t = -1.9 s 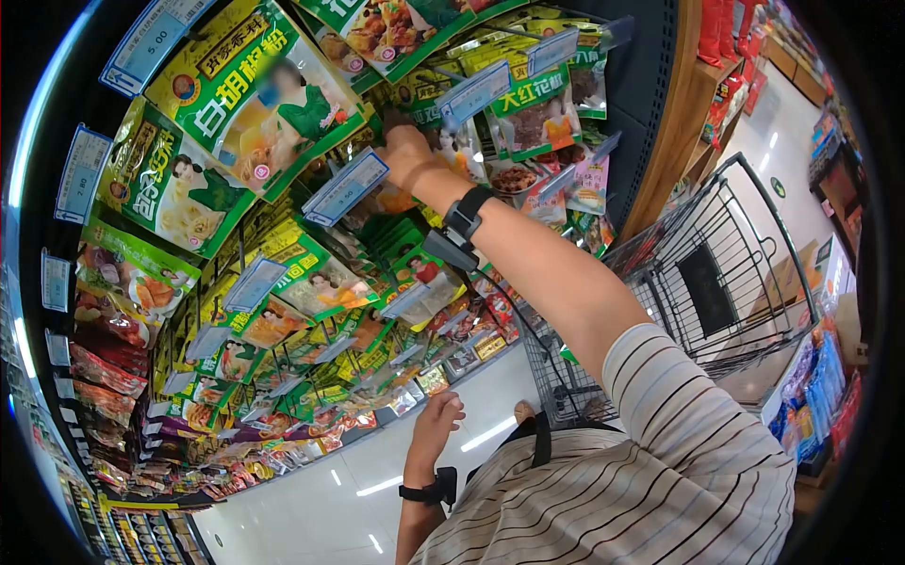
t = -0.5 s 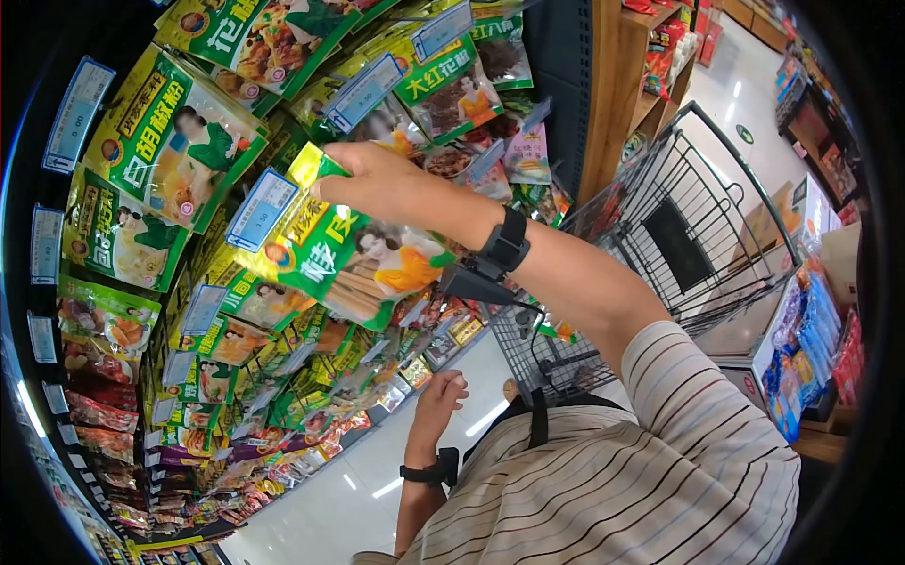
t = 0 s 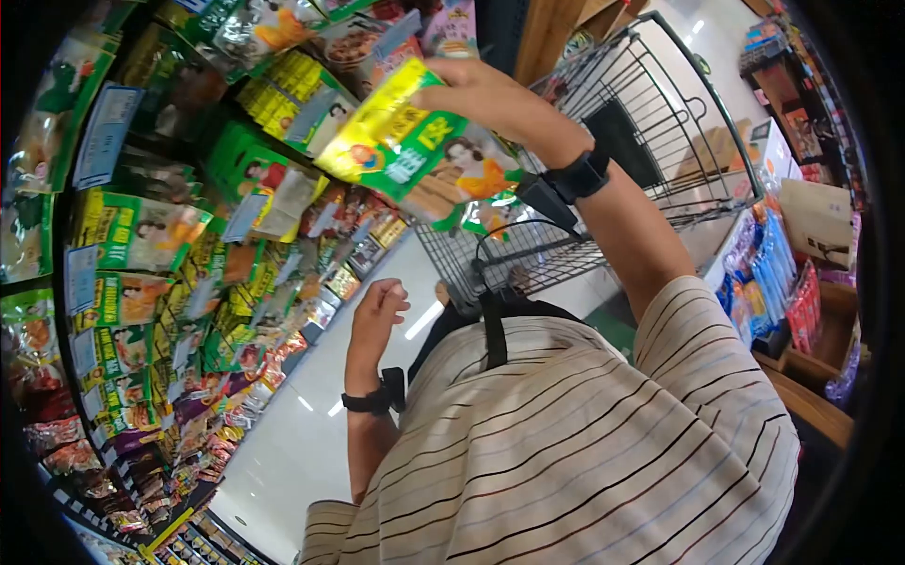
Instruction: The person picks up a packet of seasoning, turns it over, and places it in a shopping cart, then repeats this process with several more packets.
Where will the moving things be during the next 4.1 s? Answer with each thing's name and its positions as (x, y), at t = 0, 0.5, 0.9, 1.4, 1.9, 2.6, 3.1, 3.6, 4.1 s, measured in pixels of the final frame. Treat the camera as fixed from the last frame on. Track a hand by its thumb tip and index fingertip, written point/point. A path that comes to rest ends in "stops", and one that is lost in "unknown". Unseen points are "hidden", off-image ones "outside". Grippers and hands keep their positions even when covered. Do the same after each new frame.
green and yellow cinnamon packet: (421, 155) (492, 220) (492, 203) hidden hidden hidden hidden (487, 242) (487, 242)
green and yellow cinnamon packet: hidden hidden (177, 14) (177, 14) hidden hidden (133, 129) (127, 141) (137, 161)
left hand: (396, 288)/(401, 285) (421, 277)/(423, 278) (370, 257)/(370, 256) (364, 293)/(366, 289) (331, 307)/(338, 303) (331, 312)/(337, 307) unknown
right hand: (416, 104)/(406, 92) (510, 213)/(511, 211) (470, 166)/(469, 168) (179, 83)/(175, 46) (136, 73)/(132, 57) (162, 85)/(144, 77) (138, 78)/(147, 72) (161, 84)/(142, 82) (152, 92)/(140, 87)

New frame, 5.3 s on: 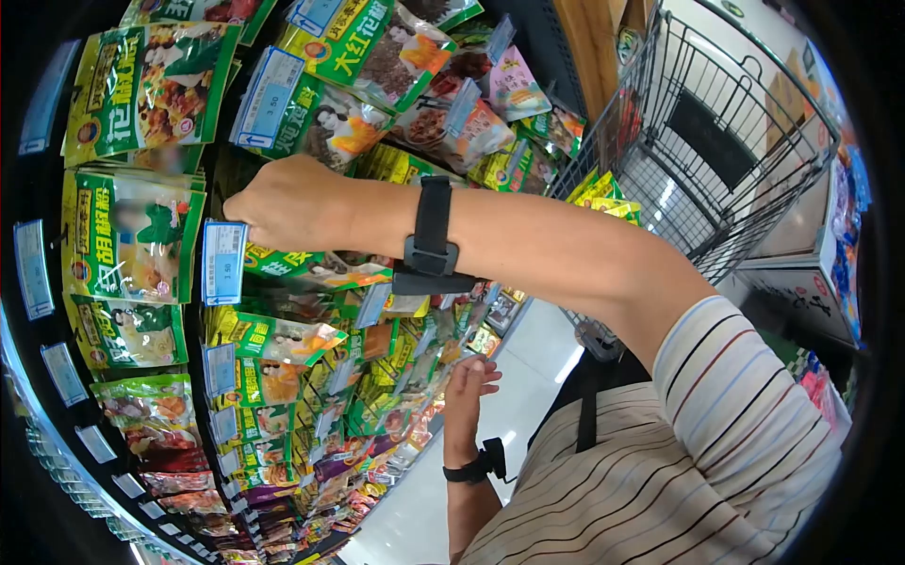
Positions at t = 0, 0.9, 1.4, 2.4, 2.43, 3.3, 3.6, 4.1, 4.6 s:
green and yellow cinnamon packet: (304, 258) (317, 262) (339, 274) (615, 257) (613, 263) (602, 278) (604, 279) (609, 285) (609, 285)
left hand: (478, 362)/(485, 358) (477, 352)/(486, 346) (485, 340)/(494, 332) (517, 342)/(523, 341) (517, 344)/(523, 343) (294, 176)/(283, 181) (247, 131)/(252, 146) (255, 135)/(255, 135) (258, 138)/(253, 128)
right hand: (256, 228)/(256, 220) (268, 216)/(275, 201) (299, 208)/(301, 191) (613, 237)/(617, 237) (612, 242)/(614, 242) (610, 257)/(609, 246) (639, 260)/(636, 254) (659, 266)/(653, 267) (660, 271)/(654, 275)

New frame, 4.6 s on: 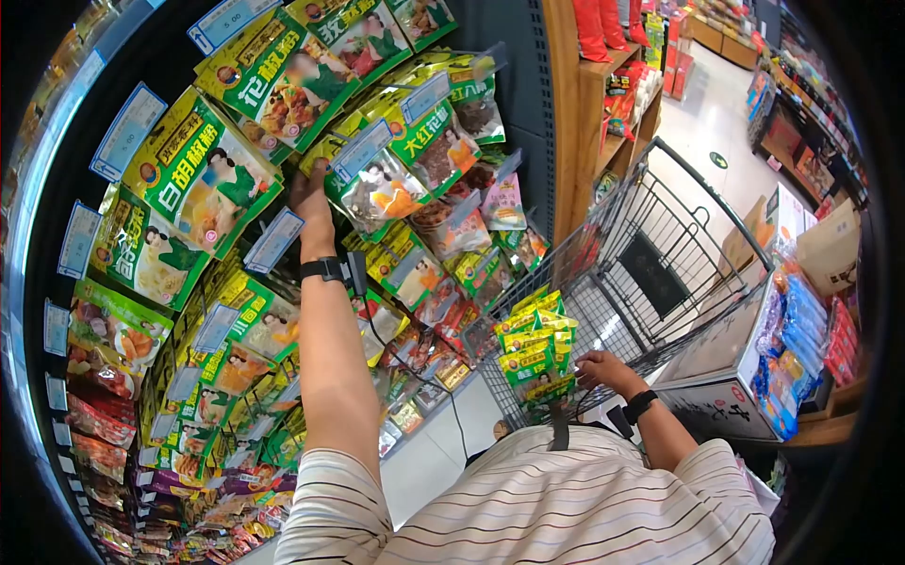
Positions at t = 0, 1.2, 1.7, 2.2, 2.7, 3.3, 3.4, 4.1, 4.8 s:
chicken stew seasoning packet: (368, 184) (391, 195) (393, 192) (425, 224) (432, 273) (498, 322) (512, 328) (597, 332) (611, 343)
red Sichuan peppercorn packet: (431, 138) (431, 138) (431, 138) (431, 138) (412, 135) (428, 140) stops
left hand: (317, 166)/(314, 156) (335, 183)/(338, 188) (337, 183)/(338, 200) (367, 200)/(374, 213) (369, 258)/(380, 260) (460, 289)/(461, 291) (482, 297)/(480, 300) (601, 319)/(597, 315) (599, 342)/(598, 336)
right hand: (581, 365)/(576, 369) (545, 259)/(534, 260) (446, 163)/(433, 135) (442, 156)/(432, 127) (412, 143)/(420, 123) (491, 181)/(487, 170) (506, 195)/(500, 188) (659, 318)/(651, 321) (648, 343)/(643, 348)

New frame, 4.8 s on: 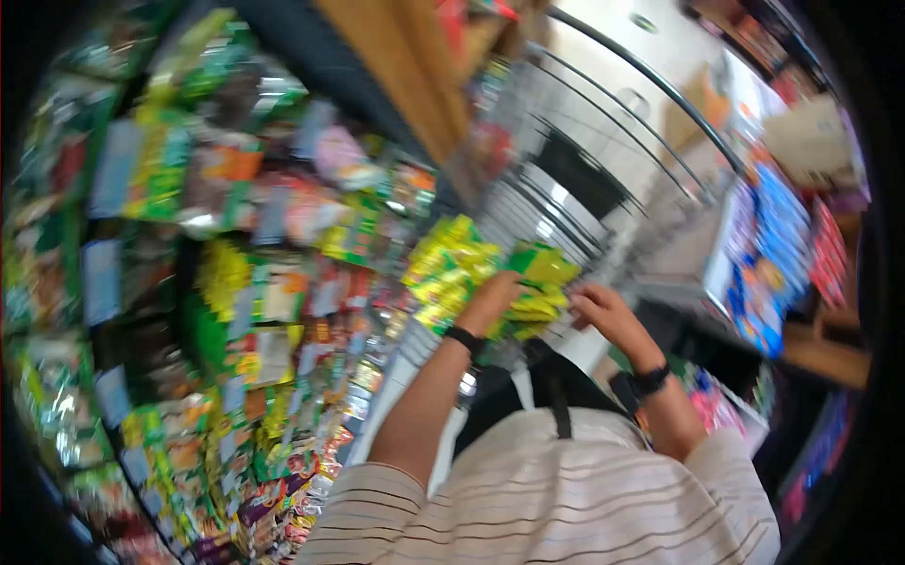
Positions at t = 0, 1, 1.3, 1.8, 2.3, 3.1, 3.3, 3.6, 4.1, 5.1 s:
chicken stew seasoning packet: (537, 280) (534, 241) stops
chicken stew seasoning packet: hidden (154, 232) (150, 237) (149, 263) (145, 298) (147, 324) (144, 326) (148, 322) (166, 328) (495, 342)
left hand: (519, 288)/(517, 279) (144, 246)/(147, 247) (133, 250)/(144, 246) (128, 261)/(121, 255) (124, 293)/(124, 283) (124, 316)/(124, 298) (122, 320)/(122, 297) (124, 318)/(125, 296) (139, 320)/(136, 296) (481, 328)/(485, 315)
right hand: (576, 300)/(572, 302) (511, 330)/(509, 330) (500, 333)/(498, 335) (499, 333)/(498, 335) (497, 336)/(497, 337) (492, 337)/(491, 338) (492, 336)/(491, 338) (492, 335)/(492, 338) (495, 333)/(495, 337) (509, 327)/(514, 316)

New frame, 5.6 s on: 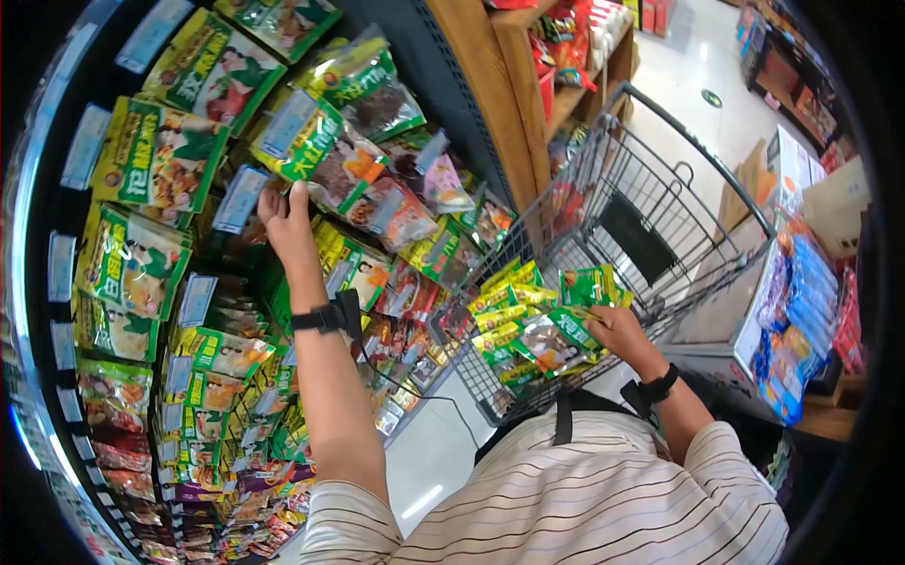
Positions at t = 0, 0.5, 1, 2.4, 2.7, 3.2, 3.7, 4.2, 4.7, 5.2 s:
chicken stew seasoning packet: (560, 339) (565, 346) (563, 352) (621, 328) (623, 320) (595, 324) (593, 331) (586, 337) (586, 342) (579, 342)
red Sichuan peppercorn packet: (320, 153) (324, 147) (341, 150) (565, 270) (568, 265) (578, 256) stops
red Sichuan peppercorn packets: hidden hidden hidden (309, 146) (309, 146) (309, 146) (312, 147) (312, 149) (312, 161) (317, 171)
left hand: (294, 185)/(272, 186) (286, 155)/(285, 166) (288, 158)/(298, 161) (556, 241)/(545, 253) (554, 228)/(547, 224) (385, 212)/(383, 205) (298, 148)/(292, 164) (286, 145)/(266, 158) (271, 149)/(270, 161) (278, 160)/(288, 161)
right hand: (588, 325)/(588, 321) (592, 334)/(598, 331) (589, 341)/(594, 337) (642, 326)/(641, 318) (647, 322)/(645, 316) (621, 315)/(625, 322) (621, 324)/(622, 325) (611, 332)/(616, 334) stops

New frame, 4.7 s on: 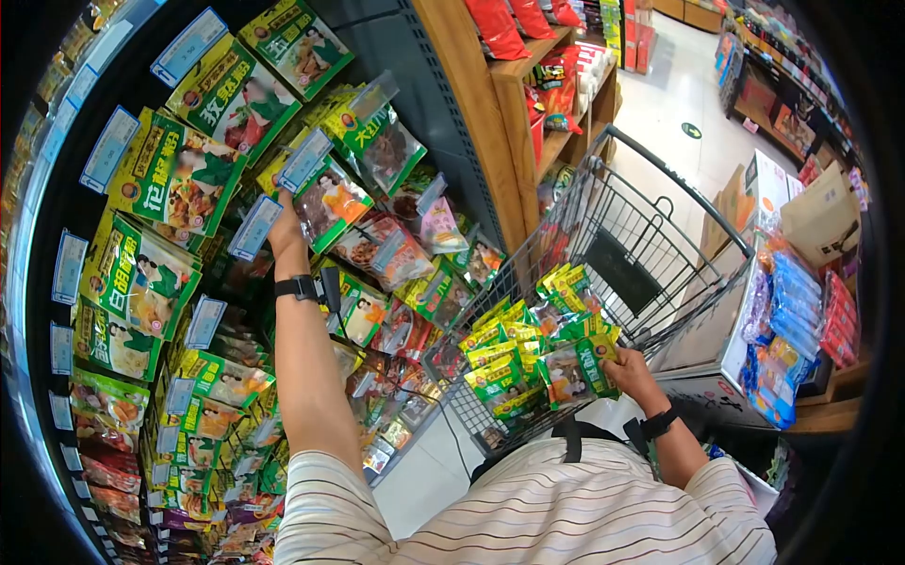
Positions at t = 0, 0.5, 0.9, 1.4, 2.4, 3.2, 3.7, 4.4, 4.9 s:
chicken stew seasoning packet: (577, 370) (571, 370) (574, 367) (573, 365) (578, 368) (622, 355) (566, 357) (569, 346) (559, 354)
red Sichuan peppercorn packets: (318, 198) (324, 208) (331, 209) (334, 207) (377, 259) (568, 291) stops
left hand: (282, 183)/(278, 194) (290, 194)/(298, 196) (298, 193)/(303, 193) (305, 194)/(305, 190) (362, 240)/(361, 229) (558, 267)/(550, 263) (531, 362)/(525, 358) (455, 407)/(461, 405) (443, 425)/(451, 425)
right hand: (603, 363)/(607, 366) (598, 361)/(603, 365) (599, 359)/(602, 361) (597, 357)/(599, 357) (598, 357)/(600, 357) (643, 356)/(641, 359) (589, 351)/(589, 354) (590, 341)/(585, 340) (576, 350)/(576, 354)

